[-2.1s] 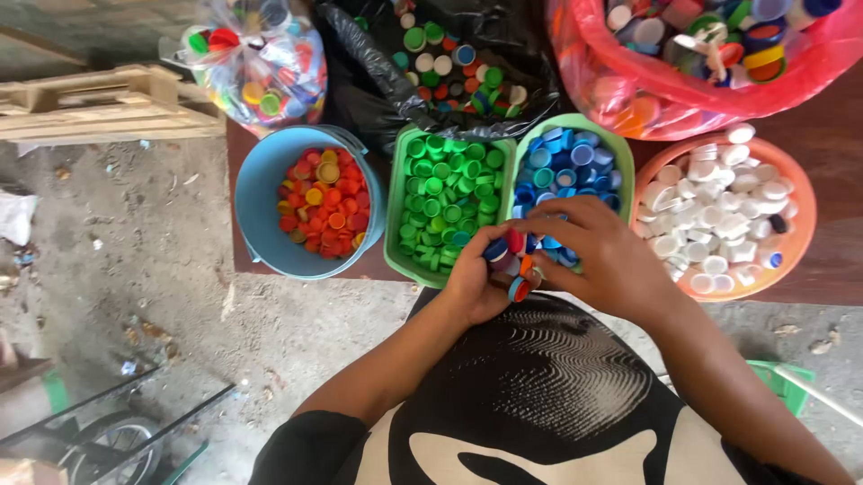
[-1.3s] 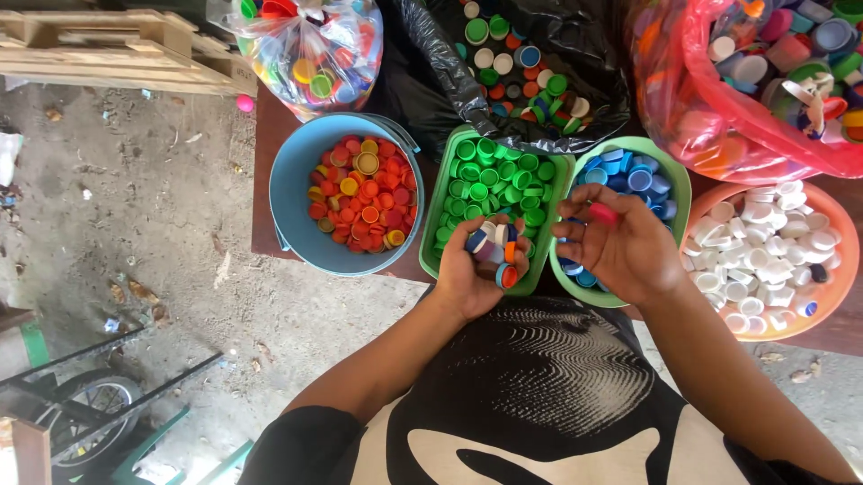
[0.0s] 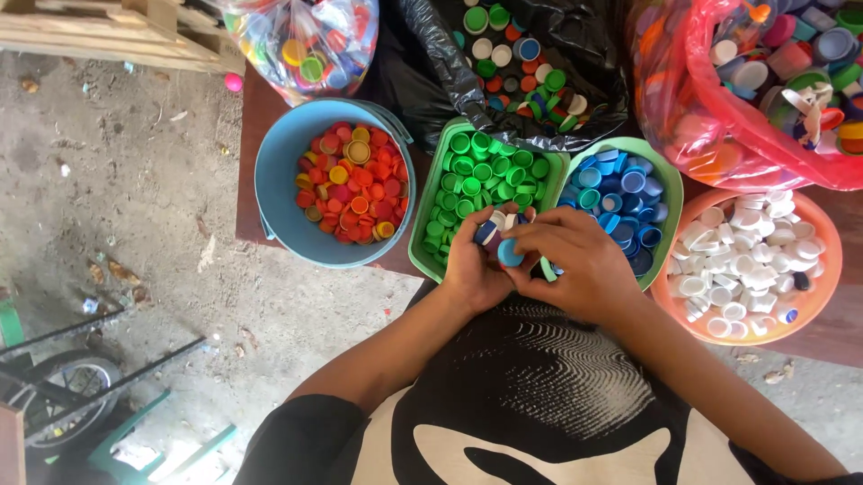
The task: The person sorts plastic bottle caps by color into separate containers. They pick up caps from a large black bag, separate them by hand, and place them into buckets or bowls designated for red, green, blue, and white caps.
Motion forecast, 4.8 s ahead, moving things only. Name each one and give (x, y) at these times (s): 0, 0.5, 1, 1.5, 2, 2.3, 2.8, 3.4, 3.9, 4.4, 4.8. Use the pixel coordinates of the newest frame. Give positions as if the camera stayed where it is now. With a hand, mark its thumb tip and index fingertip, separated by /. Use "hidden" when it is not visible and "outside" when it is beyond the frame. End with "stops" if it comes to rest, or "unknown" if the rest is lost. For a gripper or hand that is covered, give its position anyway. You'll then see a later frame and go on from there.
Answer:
handful of mixed bottle caps: (500, 234) (499, 245) (492, 244) (490, 248) (462, 247) (437, 233) (385, 232) (368, 237) (378, 238) (411, 250) (459, 257)
sky-blue bottle cap: (511, 252) (601, 193) (398, 170) (328, 178) stops
pale blue bottle cap: hidden hidden hidden hidden (471, 260) (445, 232) (396, 218) (367, 206) (375, 221) (433, 222) (487, 232)
navy blue bottle cap: (484, 233) (479, 245) (475, 244) (478, 246) (451, 246) (423, 234) (381, 227) (368, 233) (377, 231) (415, 237) (446, 242)
left hand: (485, 208)/(513, 208) (481, 220)/(504, 220) (476, 224)/(498, 223) (478, 226)/(504, 220) (454, 224)/(475, 219) (421, 215)/(442, 211) (386, 197)/(392, 208) (368, 194)/(387, 213) (378, 194)/(392, 224) (424, 221)/(432, 227) (473, 225)/(484, 244)
right hand: (515, 278)/(516, 248) (613, 200)/(601, 179) (571, 216)/(545, 158) (509, 284)/(505, 248) (476, 278)/(470, 247) (450, 245)/(449, 224) (413, 222)/(422, 218) (370, 222)/(375, 196) (374, 238)/(381, 210) (435, 238)/(434, 204) (489, 245)/(488, 218)

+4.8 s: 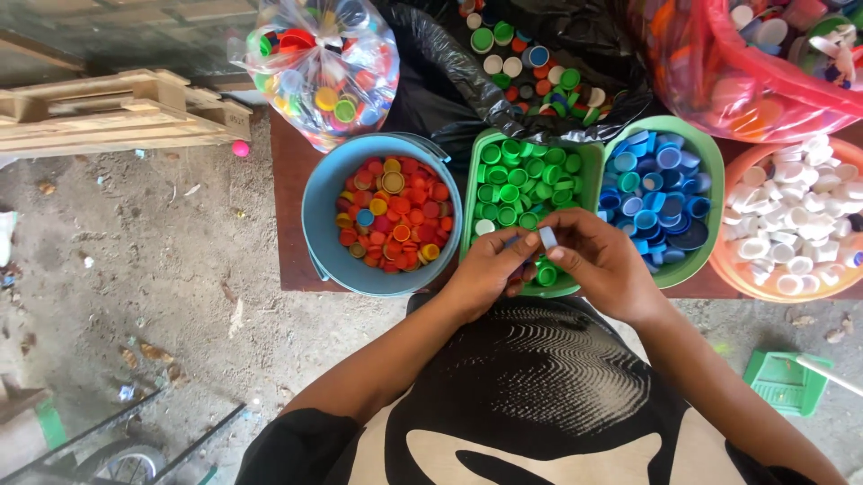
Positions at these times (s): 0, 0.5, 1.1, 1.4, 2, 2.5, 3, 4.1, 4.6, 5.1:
handful of mixed bottle caps: (520, 267) (547, 269) (581, 282) (584, 283) (597, 270) (601, 265) (584, 252) (591, 269) (587, 262) (585, 261)
pale blue bottle cap: (547, 238) (587, 255) (622, 277) (628, 280) (648, 251) hidden hidden hidden hidden hidden
navy blue bottle cap: (503, 255) (544, 254) (581, 268) (583, 271) (588, 257) (611, 264) hidden hidden hidden hidden
white bottle cap: hidden hidden hidden hidden hidden hidden hidden (623, 257) (741, 207) outside
white bottle cap: hidden hidden hidden hidden hidden (608, 258) hidden hidden (646, 220) (646, 220)
orange bottle cap: hidden hidden hidden hidden hidden hidden hidden (592, 277) (591, 267) (612, 256)
left hand: (530, 234)/(541, 250) (561, 254)/(570, 259) (603, 276)/(610, 283) (596, 280)/(604, 286) (620, 262)/(624, 266) (619, 275)/(619, 257) (608, 251)/(616, 242) (585, 252)/(609, 221) (587, 247)/(615, 216) (577, 244)/(609, 221)
right hand: (554, 250)/(545, 225) (591, 279)/(583, 242) (636, 296)/(613, 264) (637, 299)/(617, 269) (657, 269)/(641, 241) (639, 280)/(624, 262) (671, 237)/(682, 228) (629, 275)/(606, 244) (799, 213)/(762, 213) (610, 275)/(597, 236)

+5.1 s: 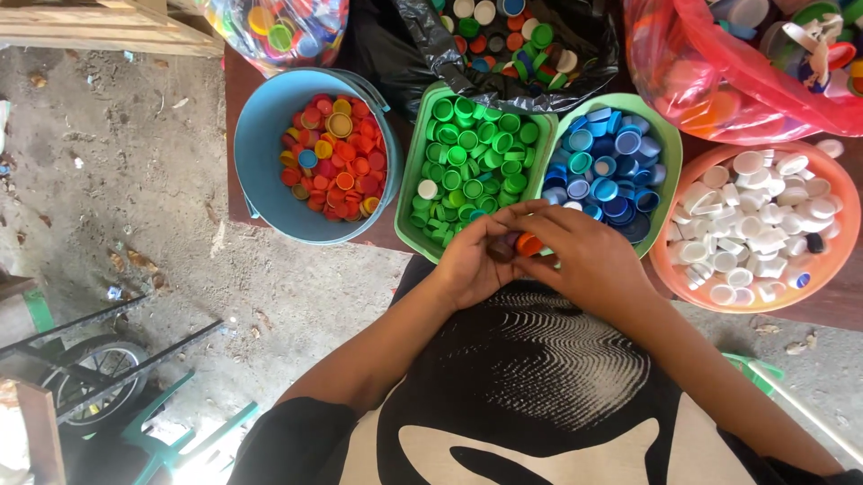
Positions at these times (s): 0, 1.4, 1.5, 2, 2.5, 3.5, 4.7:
purple bottle cap: (502, 248) (569, 237) (577, 227) (419, 10) stops
left hand: (502, 226)/(543, 206) (518, 246)/(549, 221) (515, 243)/(545, 226) (512, 235)/(550, 220) (517, 231)/(557, 231) (446, 229)/(472, 208) (311, 170)/(311, 163)
right hand: (523, 265)/(517, 221) (555, 249)/(537, 225) (558, 239)/(546, 221) (535, 263)/(528, 235) (552, 281)/(537, 239) (507, 279)/(509, 260) (478, 280)/(481, 266)

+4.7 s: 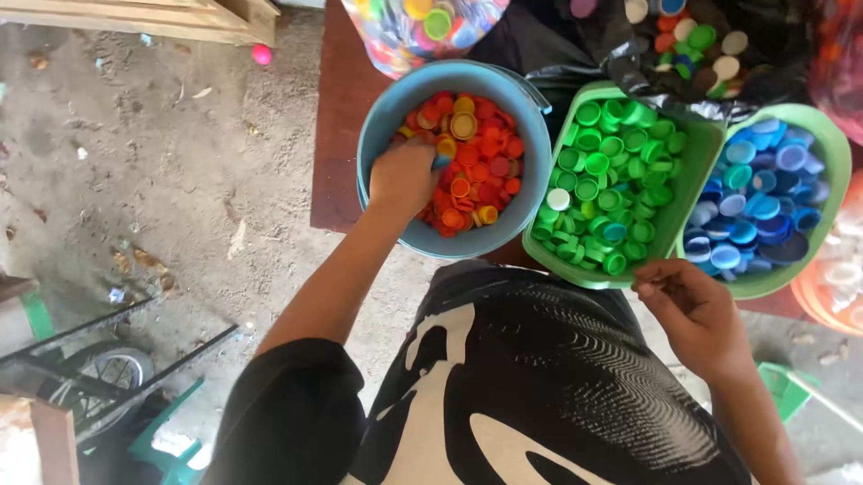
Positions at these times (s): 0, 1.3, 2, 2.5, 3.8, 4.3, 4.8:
sky-blue bottle cap: (441, 162) (795, 304) (769, 299) hidden hidden hidden hidden
navy blue bottle cap: hidden hidden hidden hidden (781, 244) (793, 253) (773, 264)
left hand: (434, 165)/(433, 157) (651, 275)/(664, 253) (743, 266)/(759, 246) (723, 255)/(724, 240) (775, 253)/(786, 217) (794, 272)/(815, 237) (777, 282)/(801, 252)
right hand: (646, 290)/(644, 275) (794, 319)/(788, 308) (732, 308)/(740, 282) (717, 309)/(708, 294) (757, 245)/(750, 226) (798, 256)/(785, 239) (770, 266)/(754, 248)

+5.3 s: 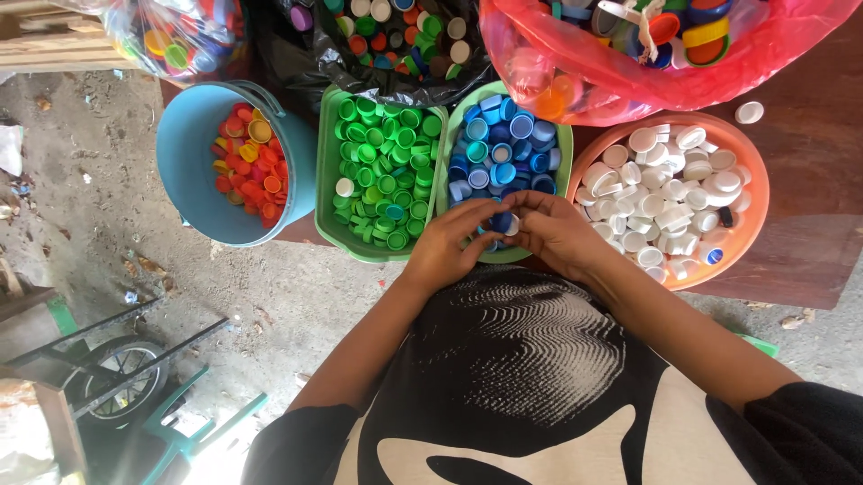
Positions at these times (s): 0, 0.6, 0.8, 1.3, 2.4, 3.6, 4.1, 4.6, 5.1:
purple bottle cap: (301, 18) (301, 18) (301, 18) (301, 18) (301, 18) (301, 18) (301, 18) (333, 46) (359, 70)
left hand: (496, 239)/(505, 207) (464, 223)/(482, 189) (467, 219)/(485, 192) (474, 219)/(489, 200) (466, 216)/(471, 197) (370, 219)/(380, 205) (285, 207)/(293, 192) (283, 218)/(284, 210) (284, 219)/(287, 212)
right hand: (518, 220)/(505, 202) (717, 180)/(692, 171) (746, 144)/(755, 116) (726, 123)/(734, 103) (525, 202)/(509, 173) (489, 180)/(479, 168) (347, 90)/(330, 48) (319, 60)/(309, 32) (350, 87)/(354, 69)

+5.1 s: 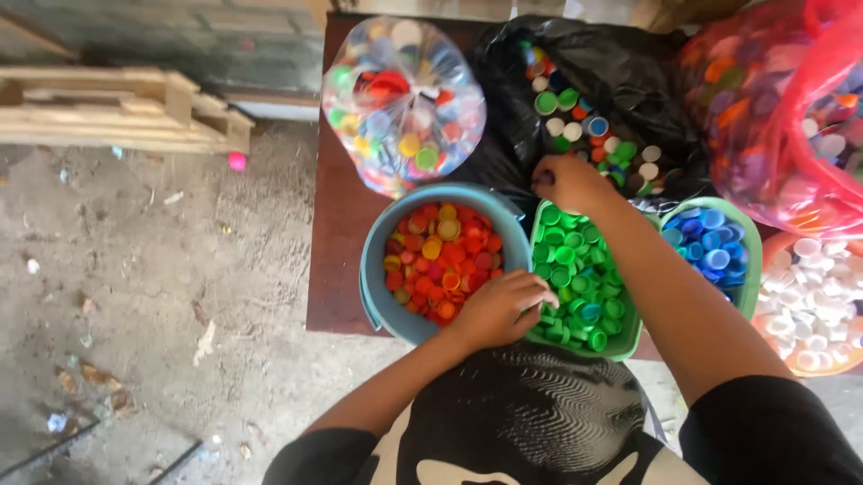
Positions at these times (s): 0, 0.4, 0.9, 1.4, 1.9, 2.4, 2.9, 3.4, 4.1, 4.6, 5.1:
purple bottle cap: (545, 176) (629, 145) hidden hidden hidden hidden hidden hidden hidden hidden hidden
right hand: (536, 190)/(537, 174) (615, 149)/(615, 139) (603, 184)/(602, 159) (841, 137)/(835, 126) (582, 182)/(594, 144) (576, 190)/(601, 136) (599, 193)/(579, 152) (595, 175)/(570, 160) (600, 169)/(589, 142) (607, 83)/(606, 48) (576, 110)/(596, 60)

